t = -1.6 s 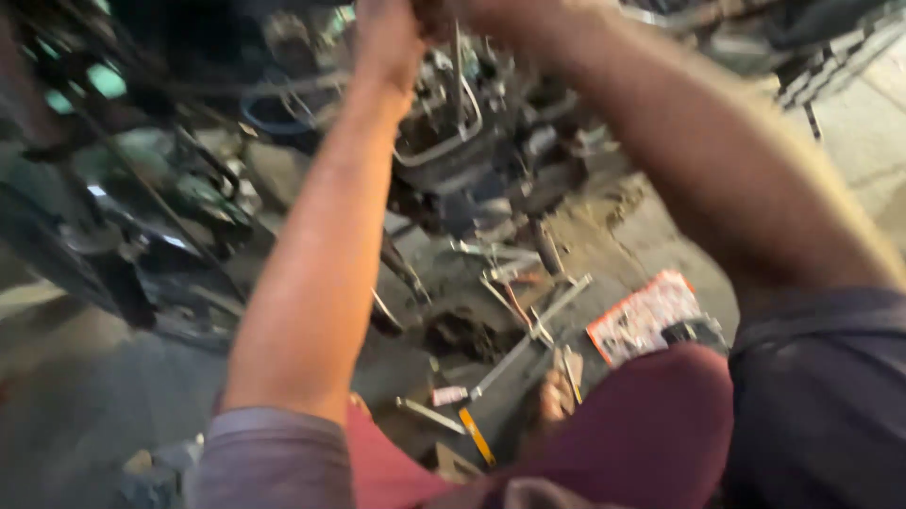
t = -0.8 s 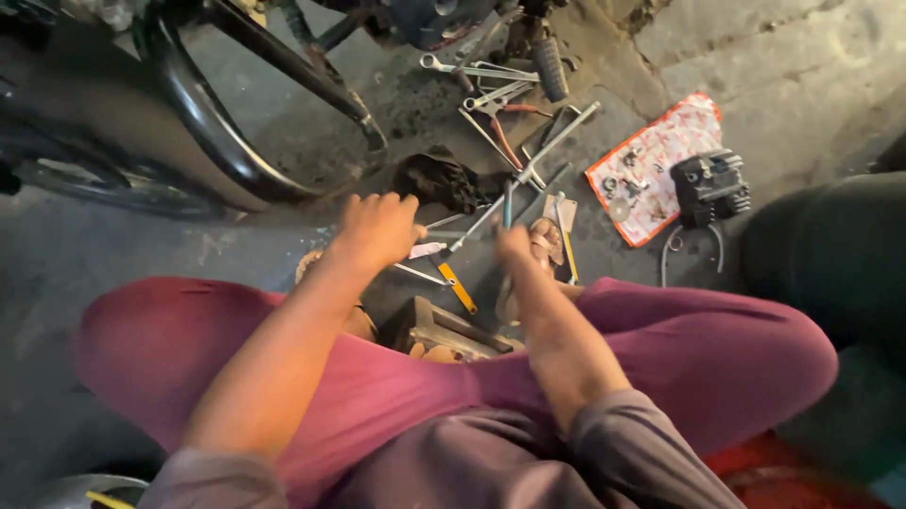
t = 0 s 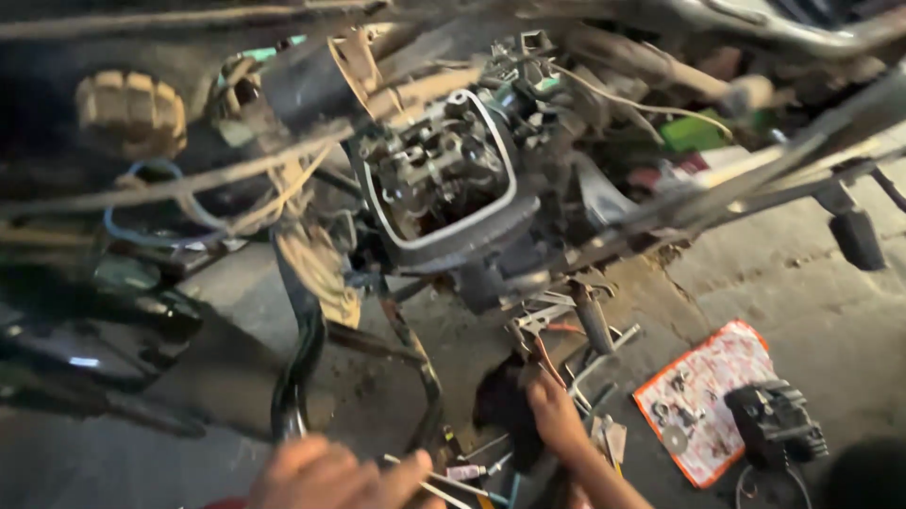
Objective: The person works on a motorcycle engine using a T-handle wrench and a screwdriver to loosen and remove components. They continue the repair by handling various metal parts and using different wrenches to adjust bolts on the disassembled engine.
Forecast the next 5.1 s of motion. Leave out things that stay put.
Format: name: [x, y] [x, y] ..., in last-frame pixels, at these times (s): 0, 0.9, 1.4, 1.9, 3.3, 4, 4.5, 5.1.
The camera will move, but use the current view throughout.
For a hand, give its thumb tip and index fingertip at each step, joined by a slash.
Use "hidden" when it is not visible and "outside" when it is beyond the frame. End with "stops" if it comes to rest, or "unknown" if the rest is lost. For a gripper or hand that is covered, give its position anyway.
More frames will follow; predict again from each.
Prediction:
dark cloth rag: [505, 403] hidden hidden hidden outside outside outside outside

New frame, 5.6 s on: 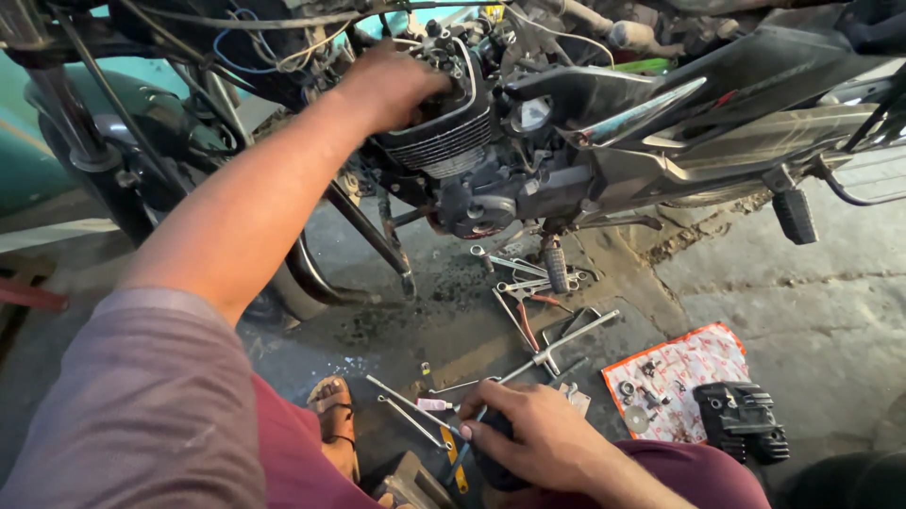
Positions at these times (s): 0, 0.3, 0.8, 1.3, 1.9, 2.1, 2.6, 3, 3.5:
dark cloth rag: [495, 450] [493, 450] [468, 402] [461, 388] [468, 376] [468, 372] [479, 388] stops
left hand: [416, 102]/[440, 90] [403, 99]/[407, 88] [414, 123]/[411, 106] [392, 121]/[389, 112] [414, 129]/[370, 80] [411, 125]/[386, 102] [409, 117]/[406, 113] [404, 118]/[404, 101] [377, 183]/[382, 160]
right hand: [468, 432]/[469, 413] [465, 431]/[466, 412] [444, 374]/[451, 361] [439, 343]/[445, 334] [444, 327]/[449, 320] [446, 325]/[451, 317] [446, 349]/[455, 345] [433, 127]/[435, 109] [436, 98]/[468, 61]

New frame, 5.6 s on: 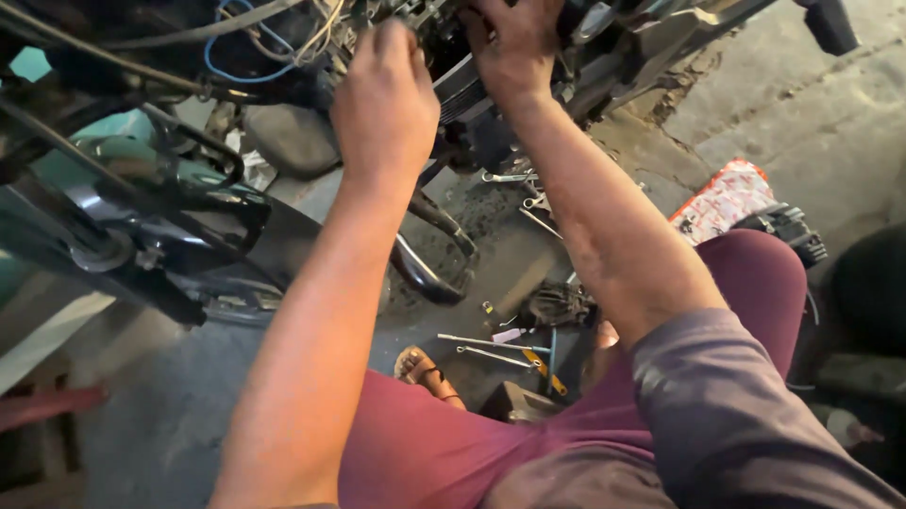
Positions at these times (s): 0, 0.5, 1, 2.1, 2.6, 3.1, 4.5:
left hand: [423, 53]/[411, 47] [411, 52]/[413, 42] [427, 41]/[422, 34] [408, 59]/[407, 45] [413, 46]/[394, 9] outside [399, 9]/outside
right hand: [467, 17]/outside [460, 31]/[469, 31] [457, 31]/[467, 16] [458, 36]/[450, 16] [485, 106]/[477, 75] [569, 205]/[563, 194] [584, 195]/[576, 186]

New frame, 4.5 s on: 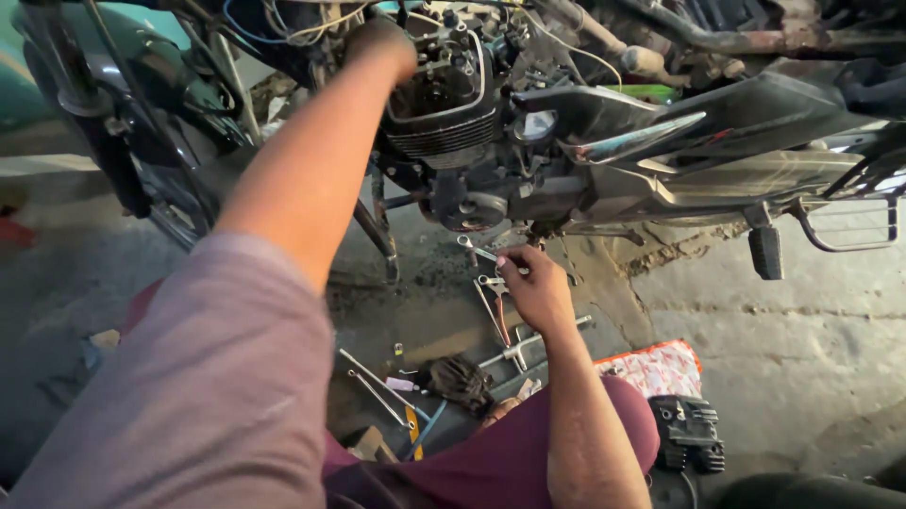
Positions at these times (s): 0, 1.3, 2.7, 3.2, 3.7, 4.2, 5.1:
dark cloth rag: [459, 382] [459, 382] [459, 382] [459, 382] [459, 382] [473, 376] [446, 352]
left hand: [424, 43]/[418, 23] [457, 33]/[471, 26] [279, 154]/[251, 157] [121, 302]/[143, 299] [374, 371]/[377, 375] [453, 361]/[449, 363] [361, 356]/[442, 388]
right hand: [501, 260]/[502, 253] [488, 268]/[489, 261] [502, 290]/[505, 269] [653, 444]/[633, 413] [579, 481]/[694, 508] [591, 501]/[676, 504] [439, 373]/[428, 349]

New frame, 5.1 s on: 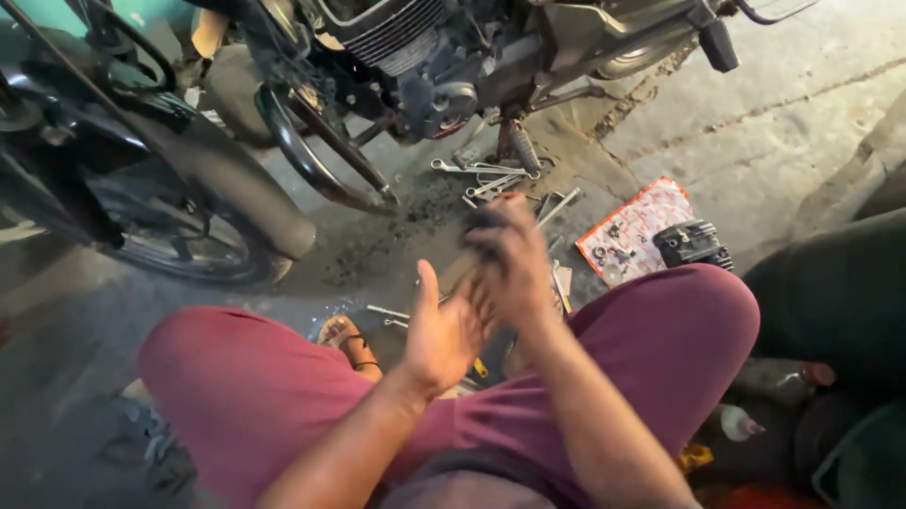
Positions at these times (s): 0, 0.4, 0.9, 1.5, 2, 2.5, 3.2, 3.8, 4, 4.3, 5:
dark cloth rag: [488, 238] [466, 315] [469, 295] [515, 312] [512, 246] [476, 330] [478, 314] [465, 334] [414, 324] [474, 341] [475, 309]
left hand: [417, 268]/[500, 267] [461, 285]/[484, 269] [491, 300]/[481, 295] [504, 299]/[505, 262] [491, 302]/[510, 281] [501, 355]/[504, 324] [476, 376]/[462, 313] [432, 359]/[436, 278] [399, 328]/[416, 280] [468, 348]/[460, 280] [493, 402]/[499, 329]
right hand: [491, 257]/[476, 235] [488, 352]/[477, 245] [491, 305]/[475, 264] [512, 284]/[537, 241] [517, 271]/[515, 237] [456, 317]/[450, 287] [492, 319]/[490, 290] [494, 337]/[478, 339] [487, 343]/[449, 310] [473, 331]/[470, 297] [498, 299]/[495, 279]

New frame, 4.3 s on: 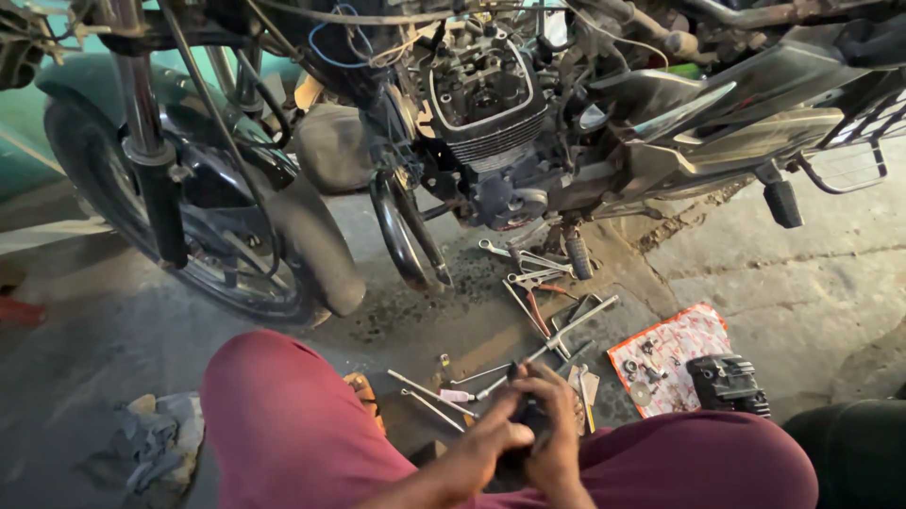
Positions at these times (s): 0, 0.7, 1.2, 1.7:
dark cloth rag: [524, 428] [525, 394] [486, 442] [435, 391]
left hand: [516, 433]/[515, 362] [529, 497]/[553, 423] [501, 410]/[499, 394] [452, 356]/[444, 335]
right hand: [516, 415]/[523, 381] [539, 387]/[540, 366] [503, 427]/[487, 419] [567, 447]/[566, 434]

